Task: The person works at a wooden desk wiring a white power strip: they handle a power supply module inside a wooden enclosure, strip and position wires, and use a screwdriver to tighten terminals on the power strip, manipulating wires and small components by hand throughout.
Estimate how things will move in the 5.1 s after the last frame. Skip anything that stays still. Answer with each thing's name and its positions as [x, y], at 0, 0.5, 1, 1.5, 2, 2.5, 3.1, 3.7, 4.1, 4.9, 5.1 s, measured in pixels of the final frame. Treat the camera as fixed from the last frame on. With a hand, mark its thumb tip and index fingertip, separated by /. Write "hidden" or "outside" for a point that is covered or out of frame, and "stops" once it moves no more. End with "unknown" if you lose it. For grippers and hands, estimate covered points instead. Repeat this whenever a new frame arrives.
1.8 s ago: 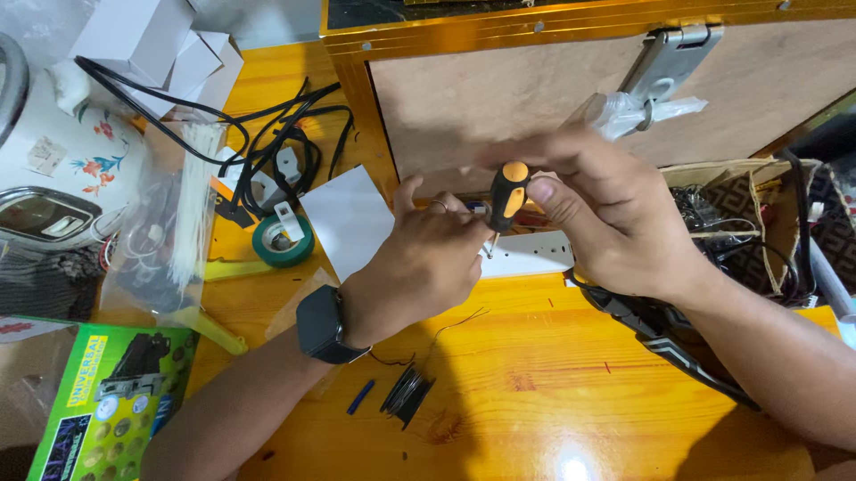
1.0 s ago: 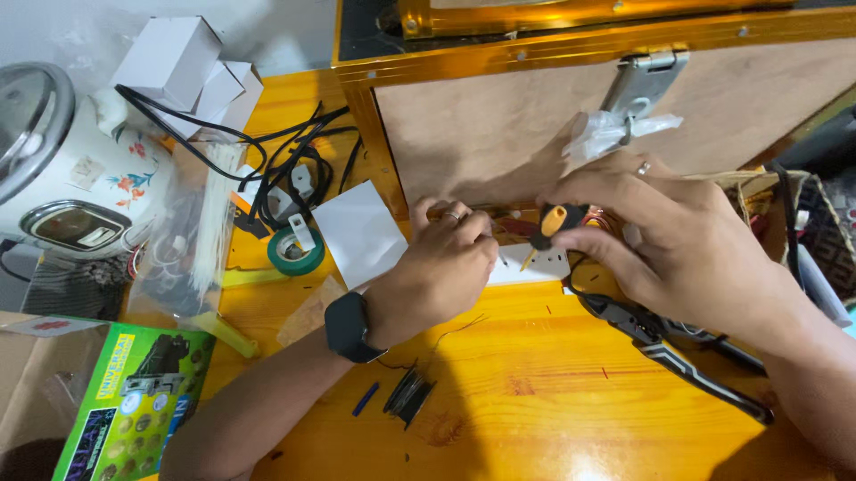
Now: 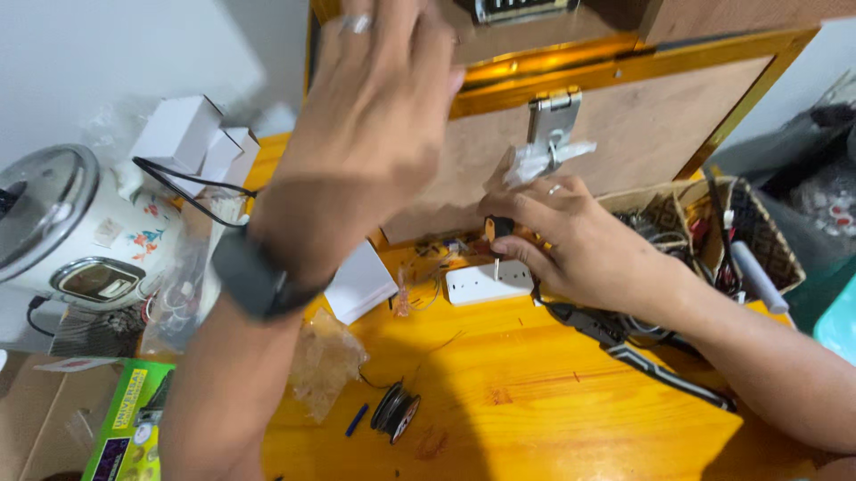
black and orange screwdriver: [496, 237] [496, 234] [520, 211] [524, 222] [514, 230] [510, 225] [570, 163] [554, 175] [562, 163] [519, 236] [524, 235]
white power strip body: [488, 287] [488, 287] [488, 287] [482, 284] [481, 284] [438, 278] [438, 278] [438, 278] [438, 278] [484, 287] [487, 286]
white power strip cover plate: [488, 279] [488, 279] [488, 279] [482, 277] [482, 279] [437, 274] [437, 274] [437, 274] [437, 274] [485, 283] [487, 281]
left hand: [445, 89]/[429, 65] [437, 34]/outside [458, 273]/[467, 256] [475, 307]/[482, 267] [477, 283]/[493, 270] [498, 270]/[491, 265] [448, 231]/[446, 208] [462, 237]/[454, 223] [481, 246]/[471, 192] [487, 309]/[492, 276] [484, 308]/[497, 281]
right hand: [500, 254]/[488, 208] [501, 254]/[484, 209] [522, 226]/[515, 181] [530, 244]/[527, 197] [525, 246]/[518, 200] [531, 232]/[531, 182] [613, 165]/[656, 116] [592, 173]/[629, 127] [583, 169]/[609, 122] [523, 257]/[514, 217] [529, 257]/[521, 216]

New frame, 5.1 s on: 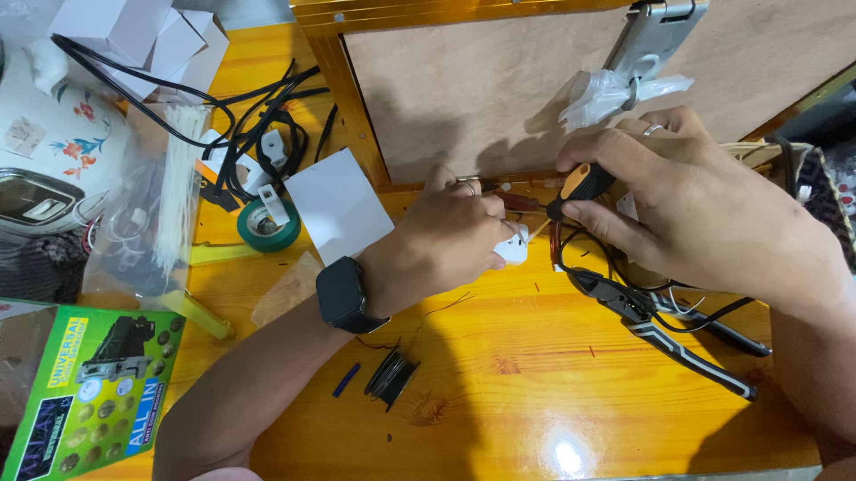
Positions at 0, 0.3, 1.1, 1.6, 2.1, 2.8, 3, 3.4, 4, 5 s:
black and orange screwdriver: [574, 192] [578, 190] [625, 214] [630, 201] [640, 194] [710, 184] [710, 187] [725, 193] [768, 212] [768, 212]
white power strip body: [510, 247] [511, 247] [509, 252] [499, 252] [499, 247] [482, 237] [482, 237] [482, 237] [517, 220] [503, 233]
white power strip cover plate: [511, 242] [513, 241] [510, 247] [501, 246] [502, 242] [544, 184] [524, 195] [512, 192] stops
left hand: [500, 271]/[515, 241] [502, 271]/[511, 242] [499, 272]/[513, 222] [502, 269]/[521, 220] [494, 262]/[518, 230] [519, 210]/[508, 179] [501, 213]/[491, 182] [465, 254]/[434, 217] [471, 214]/[481, 189] [432, 212]/[451, 190]
right hand: [577, 220]/[575, 168] [578, 217]/[578, 164] [642, 227]/[636, 189] [645, 212]/[639, 180] [663, 208]/[641, 178] [728, 200]/[739, 175] [716, 191]/[717, 172] [663, 183]/[663, 156] [541, 217]/[538, 201] [531, 255]/[520, 226]

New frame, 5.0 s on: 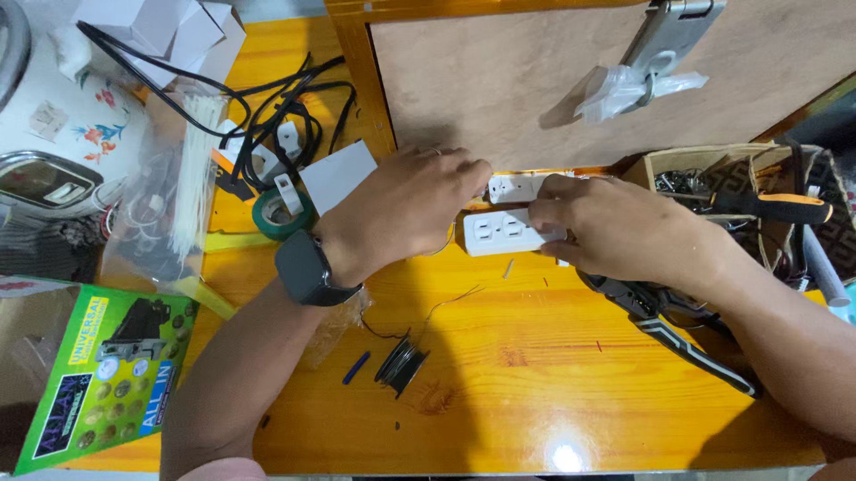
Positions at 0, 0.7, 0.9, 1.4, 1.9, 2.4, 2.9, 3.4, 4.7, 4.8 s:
black and orange screwdriver: [756, 204] [756, 204] [756, 204] [756, 204] [756, 204] [756, 204] [756, 204] [756, 204] [764, 185] [755, 193]
white power strip body: [514, 230] [528, 200] [530, 201] [509, 224] [525, 201] [471, 173] [468, 173] [474, 196] [512, 239] [511, 240]
left hand: [444, 207]/[463, 185] [478, 210]/[517, 167] [482, 224]/[517, 172] [443, 231]/[509, 157] [483, 210]/[506, 169] [440, 180]/[444, 158] [436, 177]/[443, 154] [444, 193]/[456, 182] [491, 208]/[499, 194] [489, 206]/[498, 192]
right hand: [541, 252]/[530, 223] [570, 180]/[565, 185] [563, 177]/[557, 185] [550, 258]/[512, 219] [545, 205]/[539, 187] [551, 258]/[549, 236] [517, 243]/[505, 214] [525, 221]/[525, 205] [765, 193]/[748, 158] [783, 212]/[764, 168]

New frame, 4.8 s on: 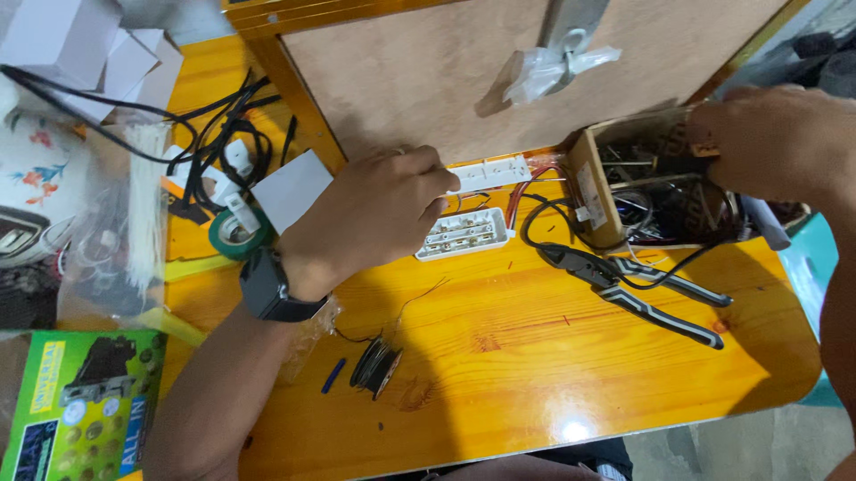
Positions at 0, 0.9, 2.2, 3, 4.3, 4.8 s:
black and orange screwdriver: [686, 160] [625, 106] [433, 163] [429, 165] [425, 170] [426, 181]
left hand: [436, 203]/[445, 188] [436, 205]/[448, 187] [469, 215]/[467, 214] [468, 210]/[462, 210] [468, 210]/[459, 213] [466, 247]/[465, 203]
right hand: [723, 174]/[702, 134] [598, 136]/[597, 80] [472, 177]/[465, 120] [471, 181]/[464, 126] [471, 185]/[465, 130] [470, 195]/[467, 146]

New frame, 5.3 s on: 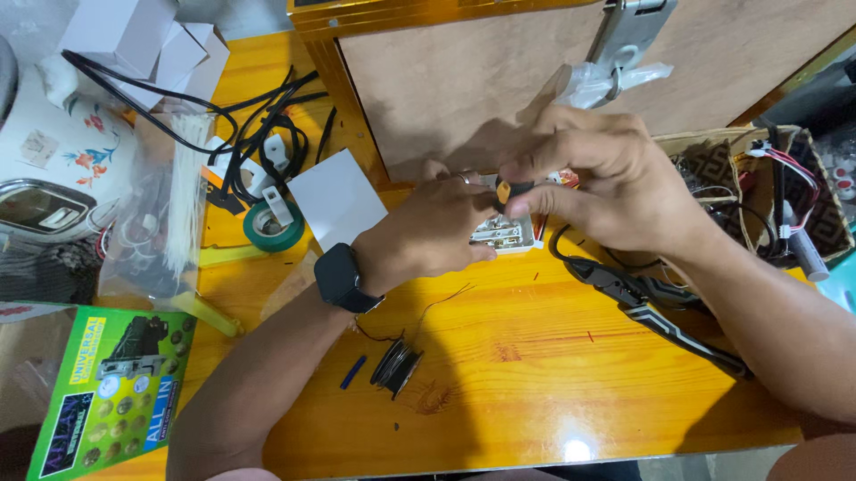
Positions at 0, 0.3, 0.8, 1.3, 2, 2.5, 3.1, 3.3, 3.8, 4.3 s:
black and orange screwdriver: [508, 194] [489, 212] [508, 181] [508, 178] [508, 180] [511, 181] [501, 194] [496, 185] [507, 186] [509, 183]
left hand: [491, 260]/[502, 212] [490, 253]/[488, 220] [489, 230]/[468, 221] [496, 219]/[481, 228] [496, 220]/[483, 222] [493, 228]/[492, 214] [482, 263]/[494, 229] [476, 261]/[490, 229] [486, 248]/[495, 227] [498, 226]/[499, 220]
right hand: [516, 214]/[516, 183] [508, 215]/[498, 207] [498, 197]/[501, 148] [502, 196]/[504, 141] [501, 200]/[503, 147] [497, 217]/[513, 156] [512, 196]/[509, 171] [514, 198]/[511, 164] [519, 190]/[507, 160] [514, 184]/[510, 153]

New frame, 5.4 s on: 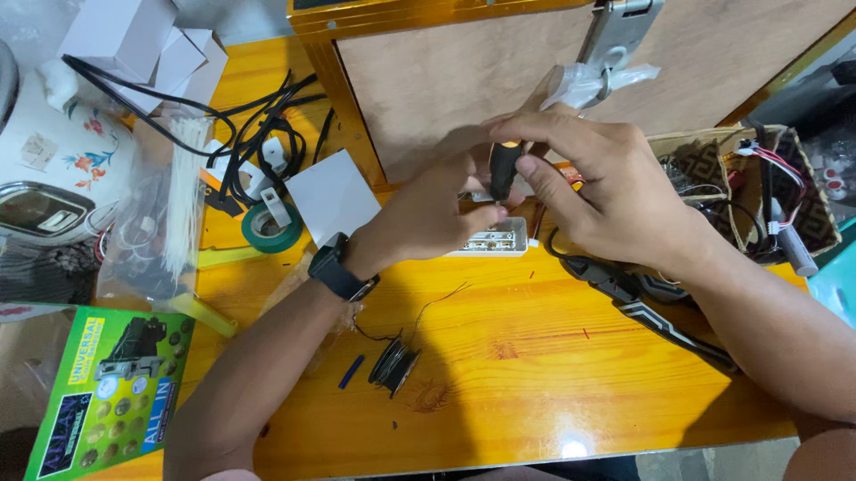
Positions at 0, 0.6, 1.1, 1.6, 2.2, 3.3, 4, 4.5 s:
black and orange screwdriver: [503, 174] [506, 179] [506, 178] [513, 176] [535, 160] [537, 180] [505, 210] [503, 212]
left hand: [513, 219]/[511, 187] [519, 228]/[502, 200] [514, 226]/[492, 206] [506, 222]/[507, 205] [500, 226]/[498, 196] [475, 251]/[487, 226] [472, 266]/[487, 232] [474, 264]/[486, 234]
right hand: [519, 166]/[499, 132] [514, 183]/[514, 137] [503, 210]/[501, 156] [527, 189]/[496, 137] [526, 181]/[513, 124] [526, 201]/[519, 155] [498, 239]/[480, 191] [494, 244]/[474, 187]

